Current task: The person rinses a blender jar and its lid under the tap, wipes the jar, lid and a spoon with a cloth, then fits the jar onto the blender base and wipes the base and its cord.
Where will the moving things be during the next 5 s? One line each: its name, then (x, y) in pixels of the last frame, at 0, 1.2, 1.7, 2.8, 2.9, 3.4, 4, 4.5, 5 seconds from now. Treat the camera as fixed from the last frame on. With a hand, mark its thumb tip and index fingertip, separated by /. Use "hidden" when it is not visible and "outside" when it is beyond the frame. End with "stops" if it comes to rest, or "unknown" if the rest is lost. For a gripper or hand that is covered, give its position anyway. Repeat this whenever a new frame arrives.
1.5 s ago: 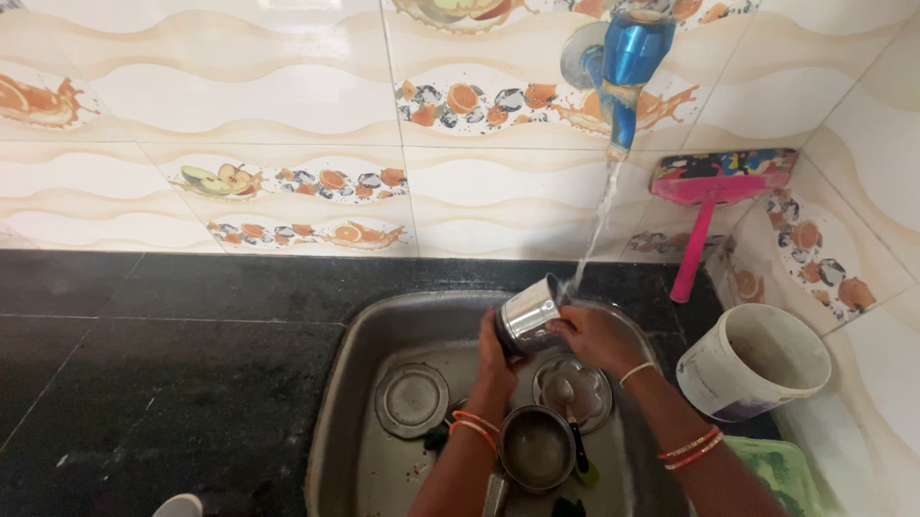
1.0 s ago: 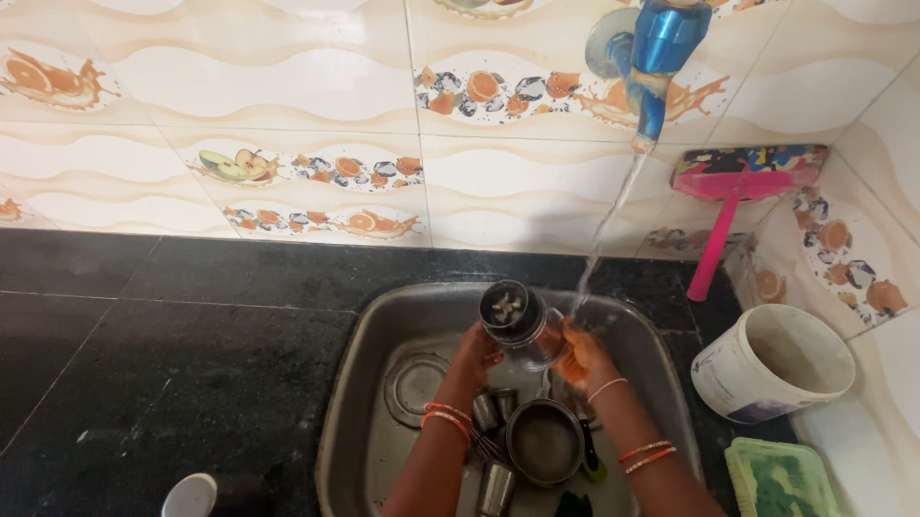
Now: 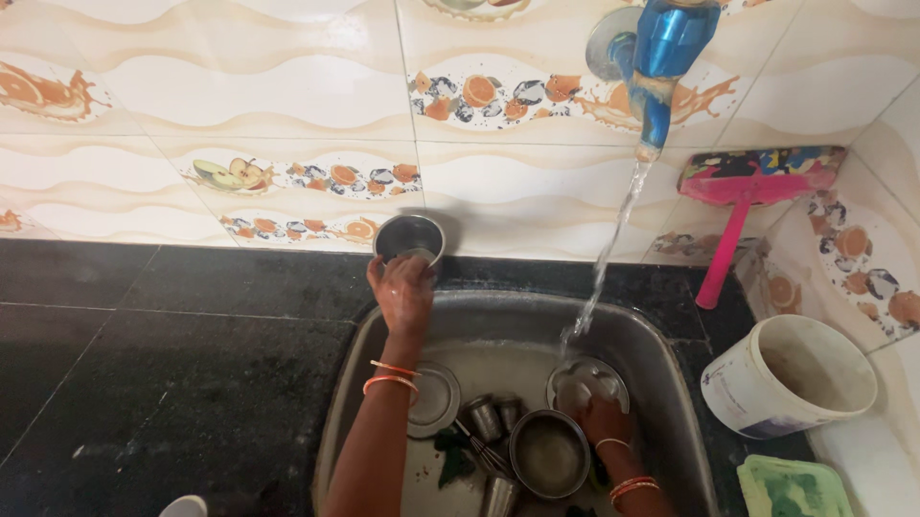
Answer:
translucent plastic jar lid: (581, 391) (586, 391) (589, 388) (558, 357) (559, 353) (560, 334) (559, 328) (572, 307) (565, 299)
steel spoon with black handle: hidden (562, 372) (555, 378) (430, 239) (425, 236) (424, 230) hidden hidden (404, 251)
left hand: (427, 266)/(427, 266) (568, 335)/(574, 330) (561, 315)/(570, 330) (418, 228)/(395, 239) (415, 227)/(385, 231) (418, 216)/(394, 215) (425, 228)/(388, 224) (422, 240)/(378, 236) (433, 281)/(393, 272)
right hand: (582, 405)/(590, 405) (578, 382)/(572, 372) (586, 425)/(584, 430) (557, 389)/(556, 384) (558, 386)/(557, 380) (571, 357)/(570, 351) (558, 359)/(555, 354) (582, 329)/(586, 320) (569, 332)/(566, 323)

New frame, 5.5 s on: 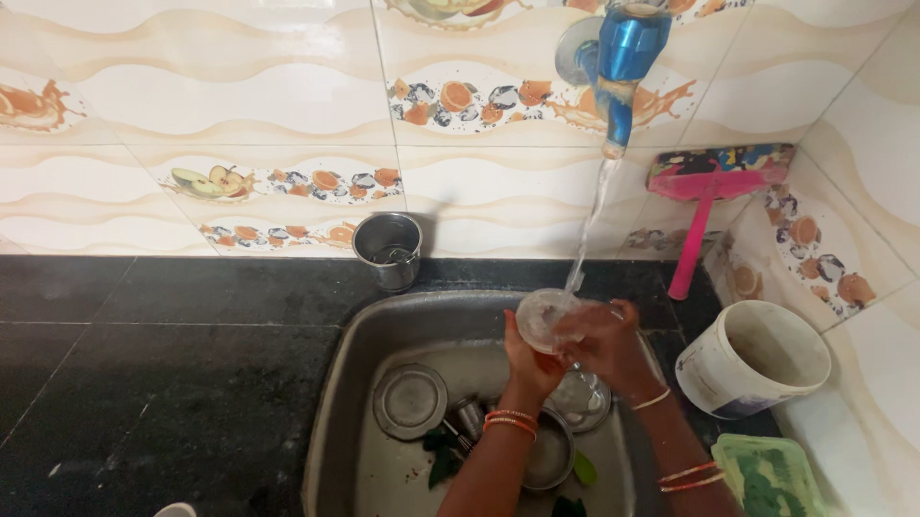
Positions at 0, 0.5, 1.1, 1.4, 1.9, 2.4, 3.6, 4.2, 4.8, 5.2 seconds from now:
translucent plastic jar lid: (549, 320) (578, 330) (565, 316) (521, 307) (424, 316) (443, 326) (333, 293) (317, 288) stops
blue tap knob: (634, 39) (648, 48) (649, 30) (645, 33) (652, 45) (657, 30) (674, 49) hidden hidden hidden
left hand: (505, 311)/(558, 299) (535, 311)/(586, 308) (573, 304)/(560, 288) (544, 305)/(506, 279) (390, 313)/(421, 298) (435, 320)/(435, 315) (334, 297)/(331, 302) (367, 278)/(396, 261) (297, 375)/(264, 323) (74, 439)/(11, 383)
right hand: (563, 348)/(559, 333) (677, 42)/(668, 2) (611, 21)/(627, 4) (643, 10)/outside (635, 16)/outside (630, 15)/(638, 9) (543, 296)/(530, 294) (493, 293)/(467, 285) (351, 339)/(347, 331) (130, 416)/(72, 327)

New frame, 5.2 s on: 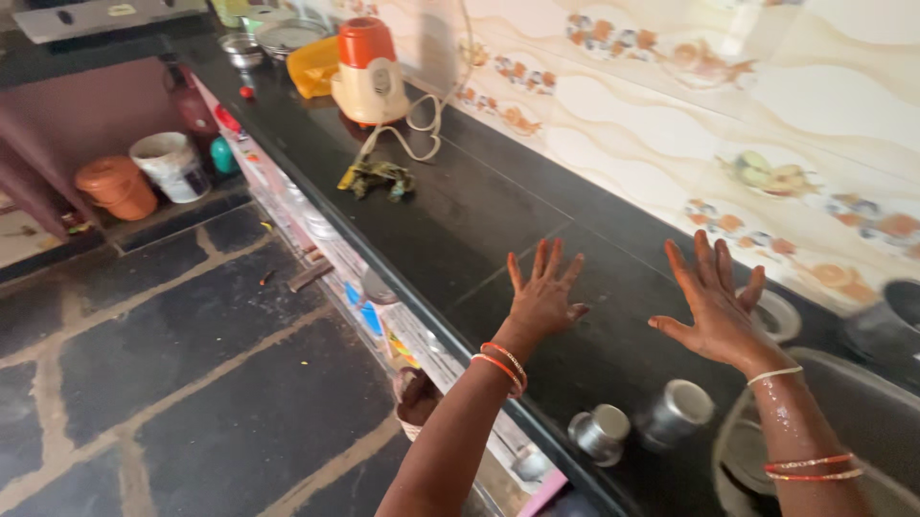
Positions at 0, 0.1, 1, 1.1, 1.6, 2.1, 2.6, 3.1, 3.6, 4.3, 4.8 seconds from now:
translucent plastic jar lid: (769, 314) (769, 314) (769, 314) (769, 314) (769, 314) (769, 314) (769, 314) (769, 314) (727, 273) (689, 227) (697, 201)
green patterned cloth: (379, 178) (379, 178) (379, 178) (379, 178) (390, 187) (504, 191) (627, 242) (780, 315) (782, 311) (704, 218) (679, 231)
left hand: (586, 312)/(578, 254) (553, 301)/(541, 246) (447, 239)/(425, 202) (436, 230)/(410, 198) (412, 187)/(396, 185) (502, 173)/(508, 178) (626, 235)/(639, 233) (743, 329)/(779, 315) (696, 260)/(707, 264) (686, 225)/(692, 224) (672, 215)/(685, 214)
right hand: (650, 326)/(668, 244) (619, 314)/(629, 236) (479, 270)/(469, 218) (467, 261)/(459, 212) (455, 241)/(454, 205) (509, 193)/(528, 162) (698, 226)/(689, 221) (834, 301)/(823, 316) (845, 299)/(833, 294) (708, 209)/(718, 182) (685, 239)/(686, 230)

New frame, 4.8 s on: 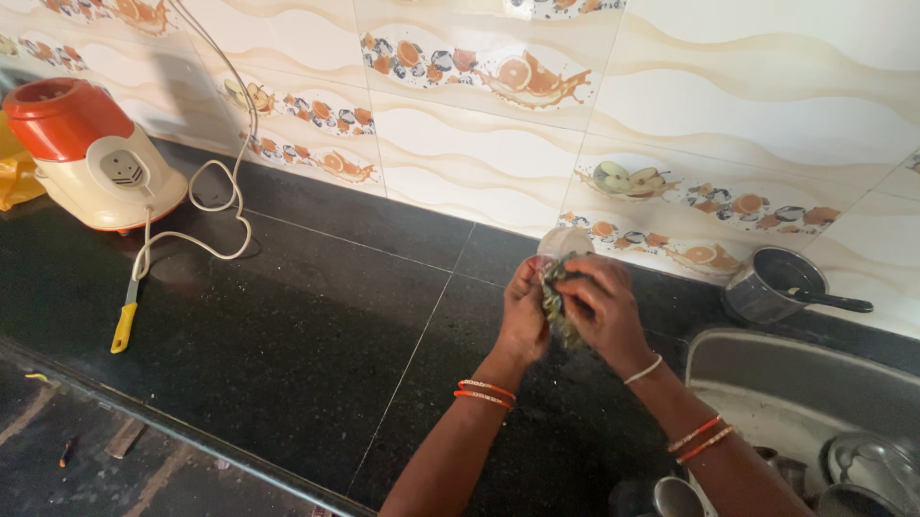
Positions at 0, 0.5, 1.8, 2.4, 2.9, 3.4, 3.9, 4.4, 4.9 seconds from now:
translucent plastic jar lid: (563, 253) hidden (575, 308) (581, 296) (565, 289) (533, 282) (538, 280) (558, 288) (522, 262)
green patterned cloth: (559, 299) (566, 296) (572, 279) (603, 320) (598, 329) (595, 284) (560, 270) (575, 321) (555, 260)
left hand: (542, 267)/(554, 263) (573, 303)/(583, 286) (581, 323)/(585, 297) (584, 316)/(585, 298) (549, 301)/(548, 280) (519, 291)/(519, 276) (526, 285)/(531, 267) (551, 292)/(553, 276) (516, 271)/(519, 252)
right hand: (566, 297)/(565, 290) (573, 273)/(574, 271) (581, 272)/(564, 264) (596, 252)/(579, 243) (600, 291)/(604, 253) (613, 277)/(616, 245) (560, 295)/(556, 277) (572, 253)/(558, 238) (544, 302)/(543, 263)

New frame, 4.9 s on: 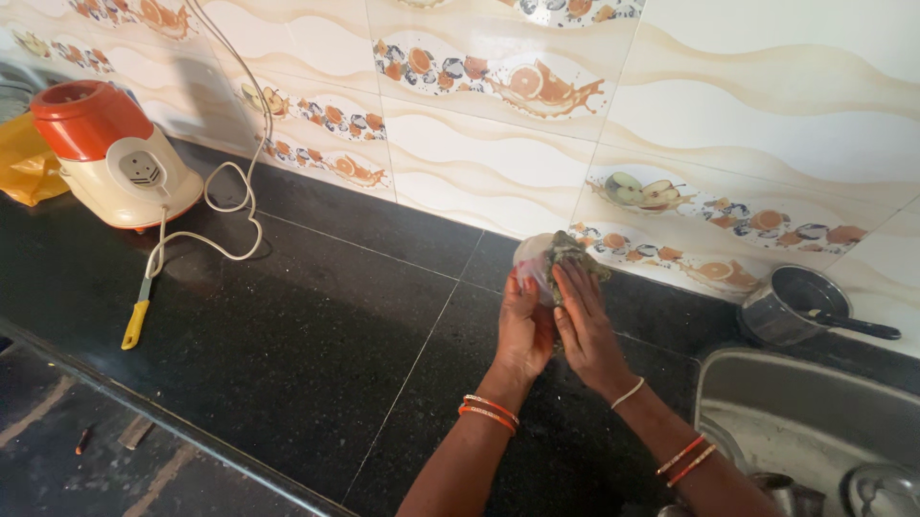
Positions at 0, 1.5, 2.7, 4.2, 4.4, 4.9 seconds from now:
translucent plastic jar lid: (538, 267) (557, 291) (554, 297) (561, 326) (561, 323) (576, 323)
green patterned cloth: (571, 269) (575, 342) (582, 346) (584, 353) (584, 350) (605, 343)
left hand: (531, 276)/(534, 256) (519, 267)/(560, 270) (526, 268)/(554, 273) (531, 288)/(588, 298) stops
right hand: (559, 310)/(559, 269) (573, 333)/(561, 313) (586, 342)/(563, 323) (568, 305)/(557, 290) (568, 296)/(566, 281) (589, 303)/(590, 284)

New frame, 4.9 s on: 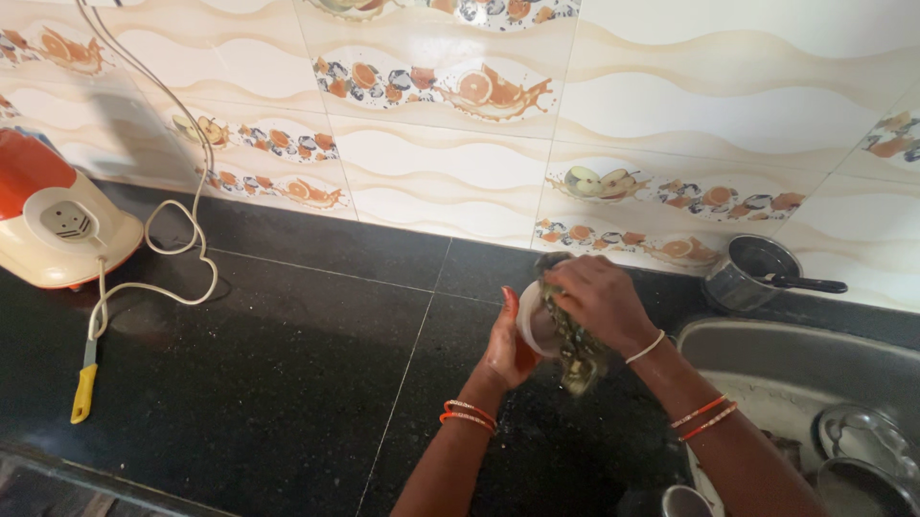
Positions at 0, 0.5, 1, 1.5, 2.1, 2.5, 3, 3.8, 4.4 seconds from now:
translucent plastic jar lid: (542, 317) (564, 309) (586, 316) (607, 334) (601, 339) (530, 332) (501, 304) (518, 308) (518, 308)
green patterned cloth: (572, 333) (582, 318) (610, 342) (598, 371) (582, 391) (579, 349) (594, 349) (605, 348) (559, 379)
left hand: (501, 289)/(553, 291) (564, 297)/(560, 271) (550, 299)/(568, 275) (555, 310)/(587, 292) (579, 330)/(575, 292) (492, 313)/(501, 306) (470, 301)/(467, 297) (589, 288)/(582, 265) (721, 303)/(751, 266)
right hand: (552, 296)/(550, 277) (575, 288)/(589, 278) (611, 309)/(631, 302) (592, 354)/(568, 348) (583, 361)/(571, 351) (600, 319)/(585, 309) (613, 319)/(597, 306) (622, 316)/(611, 307) (641, 357)/(647, 338)

